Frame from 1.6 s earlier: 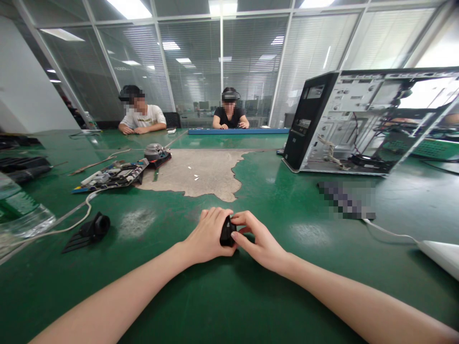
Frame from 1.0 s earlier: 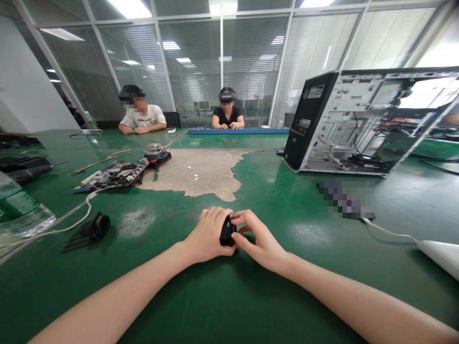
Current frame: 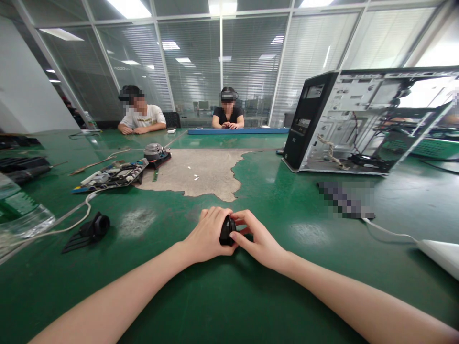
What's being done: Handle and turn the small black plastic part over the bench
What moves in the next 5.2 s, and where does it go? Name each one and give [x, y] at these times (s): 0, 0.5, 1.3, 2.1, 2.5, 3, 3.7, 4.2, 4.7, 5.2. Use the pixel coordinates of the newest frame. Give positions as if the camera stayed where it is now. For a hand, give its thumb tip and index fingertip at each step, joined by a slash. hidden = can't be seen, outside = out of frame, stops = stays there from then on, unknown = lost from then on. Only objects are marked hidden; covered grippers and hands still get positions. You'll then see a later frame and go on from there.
left hand: [232, 243]/[234, 217] [233, 244]/[235, 216] [232, 242]/[235, 216] [232, 244]/[234, 216] [232, 244]/[234, 216] [234, 246]/[234, 216] [229, 244]/[232, 216] [233, 252]/[234, 224] stops

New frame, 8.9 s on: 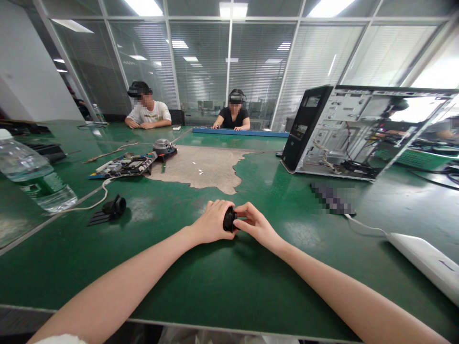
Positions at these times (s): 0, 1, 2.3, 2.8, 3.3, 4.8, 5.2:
left hand: [235, 231]/[236, 210] [234, 232]/[236, 210] [236, 230]/[235, 209] [237, 233]/[239, 205] [242, 236]/[238, 195] [240, 223]/[236, 204] [239, 233]/[237, 197]

